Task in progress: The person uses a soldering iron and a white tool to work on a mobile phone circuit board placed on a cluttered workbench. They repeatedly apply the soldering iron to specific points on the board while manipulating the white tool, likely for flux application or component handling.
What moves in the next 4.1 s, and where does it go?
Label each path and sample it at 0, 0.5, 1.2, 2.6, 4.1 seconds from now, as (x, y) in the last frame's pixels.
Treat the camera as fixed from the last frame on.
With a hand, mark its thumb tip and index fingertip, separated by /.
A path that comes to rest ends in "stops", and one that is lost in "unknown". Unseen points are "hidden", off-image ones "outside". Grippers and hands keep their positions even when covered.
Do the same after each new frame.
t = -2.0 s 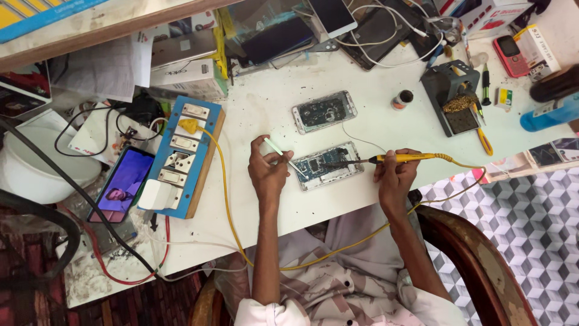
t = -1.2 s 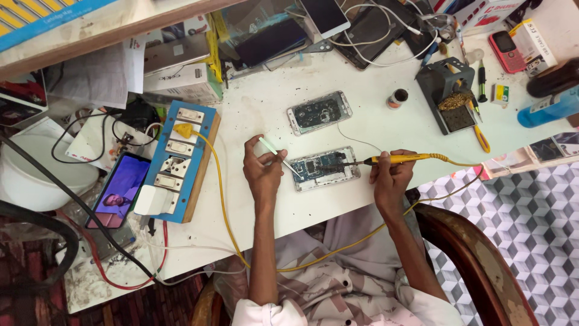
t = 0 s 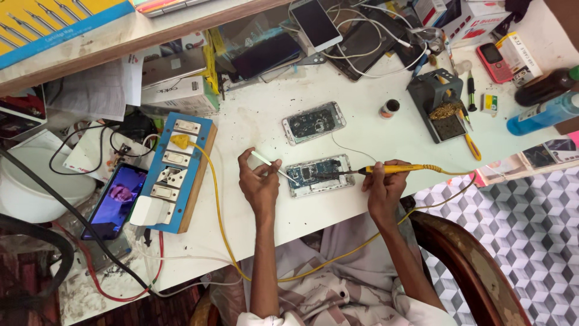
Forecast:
right hand: (378, 162)/(386, 164) (380, 164)/(387, 166) (380, 168)/(388, 169) (376, 149)/(378, 155) (378, 152)/(382, 157)

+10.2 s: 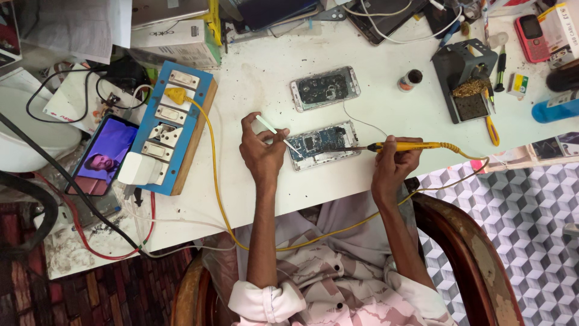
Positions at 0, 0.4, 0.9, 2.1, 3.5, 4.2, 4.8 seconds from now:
yellow soldering iron: (390, 146) (389, 147) (387, 150) (390, 146) (377, 156) stops
left hand: (285, 132)/(259, 115) (286, 131)/(259, 114) (287, 129)/(259, 110) (289, 128)/(259, 111) (285, 127)/(257, 109) (285, 120)/(259, 102) (287, 122)/(260, 104)
right hand: (392, 136)/(396, 142) (391, 138)/(395, 143) (388, 141)/(391, 147) (393, 132)/(394, 139) (376, 146)/(386, 146) (370, 149)/(381, 148) (375, 150)/(385, 149)

